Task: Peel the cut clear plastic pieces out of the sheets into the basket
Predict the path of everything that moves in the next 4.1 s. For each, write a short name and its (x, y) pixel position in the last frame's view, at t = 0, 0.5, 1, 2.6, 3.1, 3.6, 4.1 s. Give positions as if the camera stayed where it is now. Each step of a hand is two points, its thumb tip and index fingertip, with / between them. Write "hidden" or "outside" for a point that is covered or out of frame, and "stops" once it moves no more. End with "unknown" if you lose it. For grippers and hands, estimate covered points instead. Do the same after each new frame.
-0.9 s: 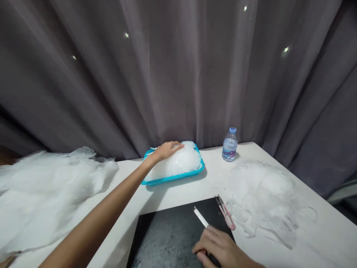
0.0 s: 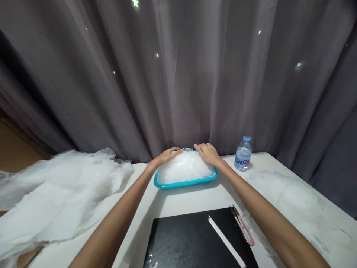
left hand: (180, 153)/(179, 150) (179, 152)/(178, 149) (181, 153)/(179, 150) (178, 153)/(177, 150) (191, 149)/(191, 147) (170, 153)/(169, 149) (98, 190)/(98, 192)
right hand: (193, 152)/(193, 148) (193, 143)/(190, 147) (192, 156)/(193, 153) (193, 155)/(194, 152) (193, 153)/(194, 149) (201, 155)/(203, 149) (213, 232)/(213, 224)

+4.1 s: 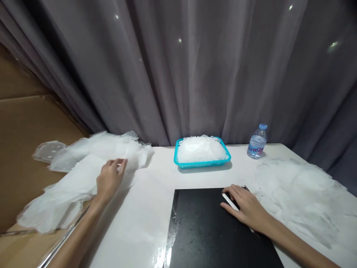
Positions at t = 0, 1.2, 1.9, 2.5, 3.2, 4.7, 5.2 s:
clear plastic sheet with cut-out holes: hidden (96, 146) (177, 188) (194, 178) (197, 183) (206, 203) (206, 200)
left hand: (127, 162)/(126, 164) (85, 124)/(82, 123) (168, 161)/(181, 151) (169, 206)/(177, 180) (197, 170)/(197, 159) (212, 197)/(202, 193) (209, 188)/(208, 183)
right hand: (224, 201)/(225, 196) (226, 198)/(223, 197) (192, 207)/(200, 171) (217, 154)/(215, 156) (206, 177)/(202, 171) (207, 183)/(214, 187) (214, 189)/(210, 185)

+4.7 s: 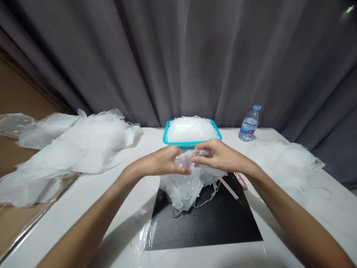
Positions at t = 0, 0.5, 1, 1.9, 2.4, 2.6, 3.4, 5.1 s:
clear plastic sheet with cut-out holes: (189, 179) (188, 177) (191, 176) (187, 174) (187, 174) (189, 175) (197, 173) (206, 180)
clear dotted plastic sheet: hidden hidden hidden hidden hidden hidden (183, 192) (170, 185)
left hand: (195, 173)/(185, 171) (192, 165)/(193, 161) (197, 163)/(192, 166) (194, 165)/(195, 160) (198, 161)/(201, 158) (199, 163)/(199, 164) (200, 171)/(199, 173) (168, 165)/(158, 163)
right hand: (190, 160)/(198, 164) (198, 165)/(194, 162) (198, 162)/(202, 161) (194, 161)/(199, 161) (198, 159)/(200, 160) (200, 163)/(211, 163) (201, 164)/(199, 165) (230, 152)/(225, 152)

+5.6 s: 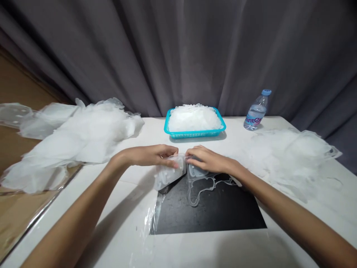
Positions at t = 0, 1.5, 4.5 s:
clear plastic sheet with cut-out holes: (202, 174) (216, 170) (196, 182)
clear dotted plastic sheet: (169, 172) (178, 171) (66, 174)
left hand: (179, 165)/(168, 163) (194, 157)/(188, 164) (161, 139)/(159, 138)
right hand: (186, 162)/(186, 163) (199, 147)/(205, 152) (230, 154)/(230, 145)

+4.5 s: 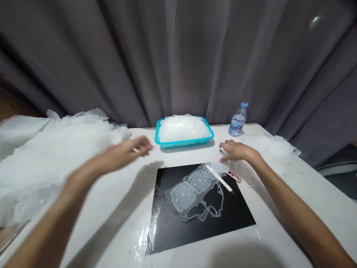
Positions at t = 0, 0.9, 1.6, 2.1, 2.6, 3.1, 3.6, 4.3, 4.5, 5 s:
white craft knife: (219, 178) (219, 178) (219, 178) (220, 172) (218, 153) (212, 166) (210, 167) stops
clear plastic sheet with cut-out holes: (192, 192) (186, 199) (177, 207) (178, 212) (179, 213) stops
left hand: (156, 151)/(153, 151) (191, 164)/(187, 154) (180, 167)/(176, 155) (199, 192)/(199, 174) (193, 184)/(200, 173) (191, 191)/(196, 184) (190, 192)/(199, 179) stops
right hand: (222, 161)/(220, 152) (197, 150)/(197, 148) (212, 176)/(213, 164) (214, 175)/(224, 175) (209, 160)/(209, 169) (204, 176)/(202, 177) (204, 180)/(201, 178) (205, 179)/(204, 181) stops

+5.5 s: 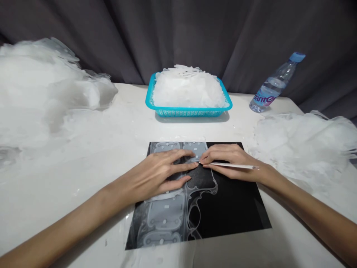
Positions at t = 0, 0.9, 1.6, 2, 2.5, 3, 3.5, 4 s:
white craft knife: (230, 165) (235, 162) (234, 169) (221, 166) (205, 163) (218, 162) (234, 151) (230, 157)
clear plastic sheet with cut-out holes: (172, 199) (172, 198) (173, 198) (172, 197) (172, 195) (170, 197) (176, 191) (178, 197)
left hand: (189, 178)/(199, 166) (188, 177)/(199, 165) (189, 179)/(200, 166) (196, 158)/(202, 141) (195, 156)/(187, 154) (201, 159)/(190, 151) (198, 145)/(187, 141) (199, 152)/(186, 148)
right hand: (208, 167)/(202, 168) (213, 164)/(209, 168) (212, 164)/(209, 173) (223, 148)/(219, 155) (203, 162)/(200, 162) (199, 157)/(208, 159) (198, 157)/(197, 151) (197, 158)/(200, 158)

